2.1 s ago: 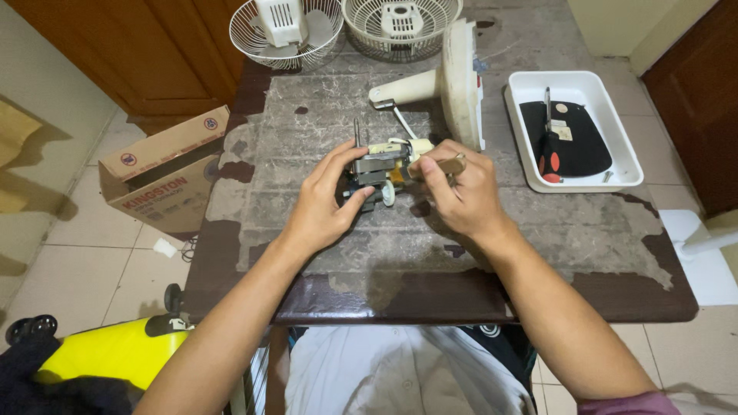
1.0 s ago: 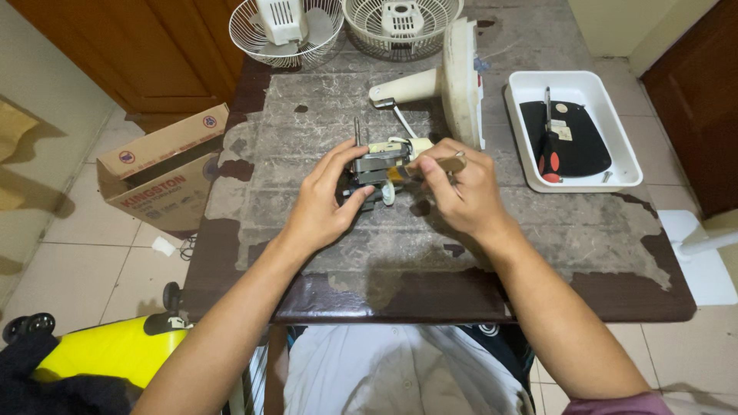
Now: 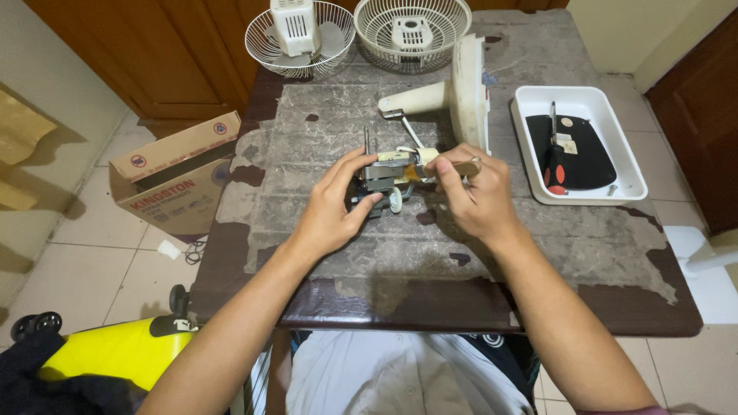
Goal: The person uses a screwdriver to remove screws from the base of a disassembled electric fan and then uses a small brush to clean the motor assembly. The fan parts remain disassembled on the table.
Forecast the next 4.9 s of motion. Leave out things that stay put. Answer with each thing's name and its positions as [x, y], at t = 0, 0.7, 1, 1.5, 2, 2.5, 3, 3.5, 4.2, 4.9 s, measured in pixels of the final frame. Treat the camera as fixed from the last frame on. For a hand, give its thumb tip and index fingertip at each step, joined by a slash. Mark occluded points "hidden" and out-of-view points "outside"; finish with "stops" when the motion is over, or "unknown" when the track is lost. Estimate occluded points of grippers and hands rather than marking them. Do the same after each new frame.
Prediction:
small wooden-handled brush: [442, 171] [432, 180] [438, 176] [438, 173] [455, 155] [457, 160] [453, 157] [452, 159] [444, 154] [438, 158]
right hand: [442, 159]/[433, 169] [430, 171]/[422, 180] [434, 166]/[426, 175] [439, 163]/[432, 173] [458, 141]/[445, 151] [461, 145]/[445, 156] [457, 143]/[445, 153] [458, 145]/[441, 153] [444, 156]/[431, 150] [437, 162]/[430, 153]

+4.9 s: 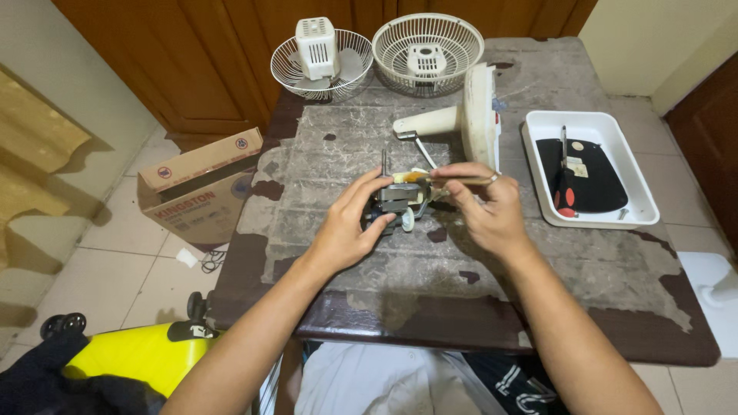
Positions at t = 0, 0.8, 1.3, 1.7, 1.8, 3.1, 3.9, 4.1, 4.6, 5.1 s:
small wooden-handled brush: [451, 179] [453, 173] [460, 171] [465, 174] [465, 176] [465, 177] [457, 188] [452, 192] [443, 197] [451, 190]
right hand: [449, 182]/[443, 174] [461, 169]/[457, 167] [465, 166]/[462, 165] [465, 168]/[461, 169] [464, 169]/[461, 169] [467, 167]/[462, 170] [454, 177]/[449, 180] [450, 180]/[448, 184] [439, 190]/[436, 191] [448, 180]/[444, 185]

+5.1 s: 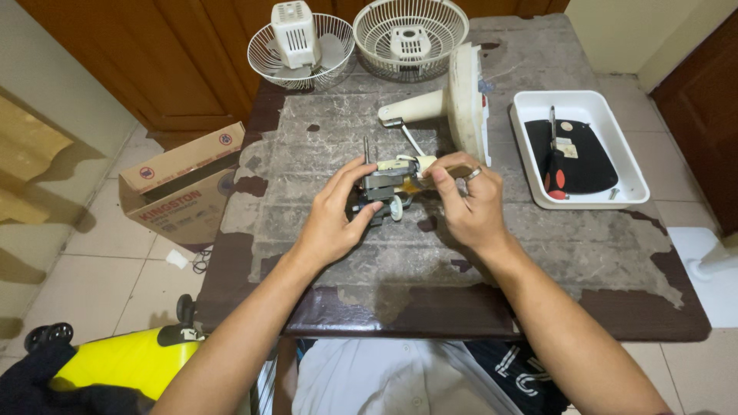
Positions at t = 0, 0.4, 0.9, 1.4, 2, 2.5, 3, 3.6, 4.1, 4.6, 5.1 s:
small wooden-handled brush: [438, 178] [435, 179] [433, 180] [441, 174] [437, 178] [434, 182] [436, 178] [439, 176] [435, 179] [447, 169] [451, 167]
right hand: [435, 167]/[431, 173] [433, 170]/[428, 175] [432, 170]/[425, 177] [439, 165]/[435, 172] [436, 169]/[432, 175] [430, 172]/[428, 177] [433, 168]/[431, 174] [435, 167]/[432, 169] [435, 168]/[431, 174] [447, 156]/[445, 159] [452, 155]/[449, 158]

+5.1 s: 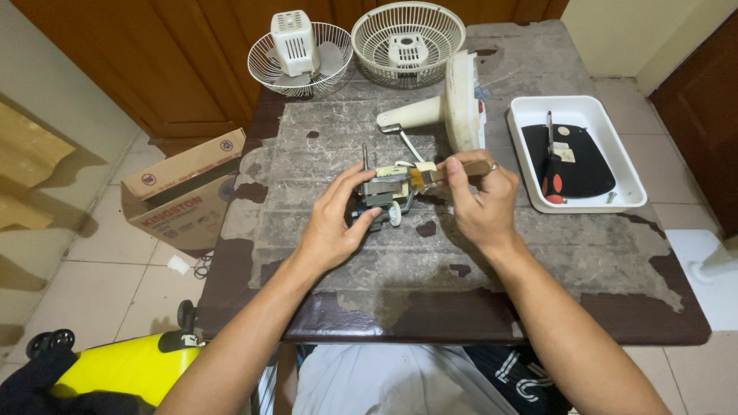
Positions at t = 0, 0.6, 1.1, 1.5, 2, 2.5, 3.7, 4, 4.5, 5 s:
small wooden-handled brush: [450, 173] [448, 173] [439, 179] [428, 181] [418, 189] [405, 195] [404, 188] [412, 185] stops
right hand: [451, 161]/[447, 164] [448, 162]/[442, 166] [437, 170]/[433, 172] [421, 179]/[419, 176] [407, 187]/[409, 186] [392, 200]/[396, 195] [392, 190]/[396, 188] [398, 183]/[404, 183] [400, 183]/[404, 183] [405, 185]/[406, 186]

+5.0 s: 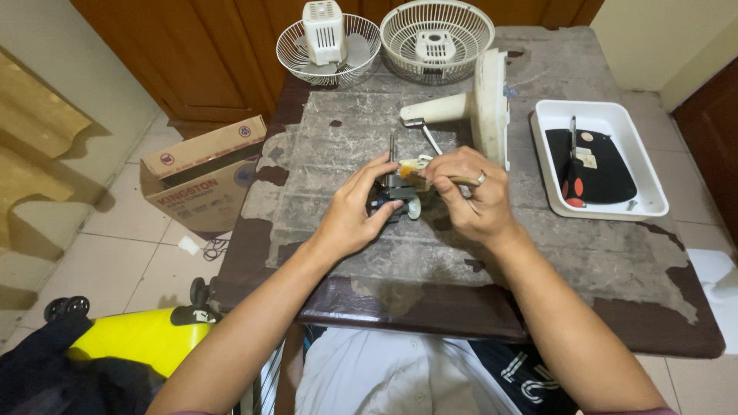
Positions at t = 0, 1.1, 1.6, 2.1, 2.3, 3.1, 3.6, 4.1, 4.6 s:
small wooden-handled brush: [439, 176] [455, 168] [458, 167] [469, 164] [471, 163] [462, 172] [448, 175] [448, 179] [438, 186]
right hand: [432, 176]/[432, 178] [448, 166]/[448, 171] [459, 160]/[457, 168] [468, 151]/[465, 158] [473, 152]/[465, 160] [466, 162]/[458, 164] [451, 171]/[446, 171] [445, 176]/[443, 178] [427, 186]/[427, 184]

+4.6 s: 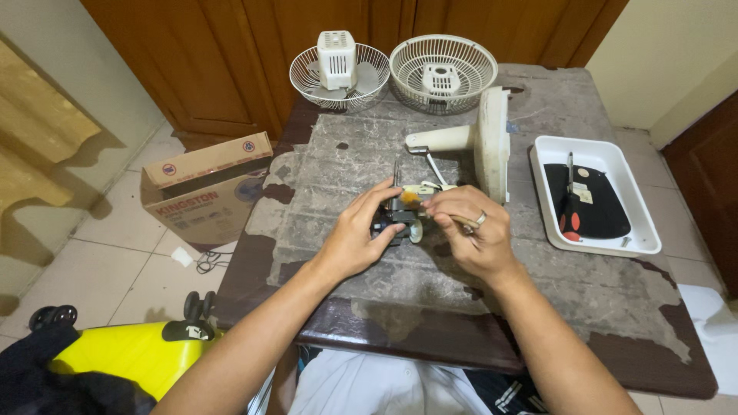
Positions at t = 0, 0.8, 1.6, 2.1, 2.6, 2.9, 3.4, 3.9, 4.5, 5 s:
small wooden-handled brush: [442, 212] [432, 209] [428, 207] [435, 209] [431, 207] [432, 208] [432, 207] [451, 209] [458, 208] [467, 201]
right hand: [431, 212]/[431, 210] [424, 211]/[426, 209] [421, 208]/[425, 206] [428, 208]/[428, 208] [428, 206]/[429, 207] [426, 208]/[428, 209] [427, 208]/[428, 209] [443, 204]/[445, 207] [451, 202]/[452, 207] [467, 191]/[463, 195]

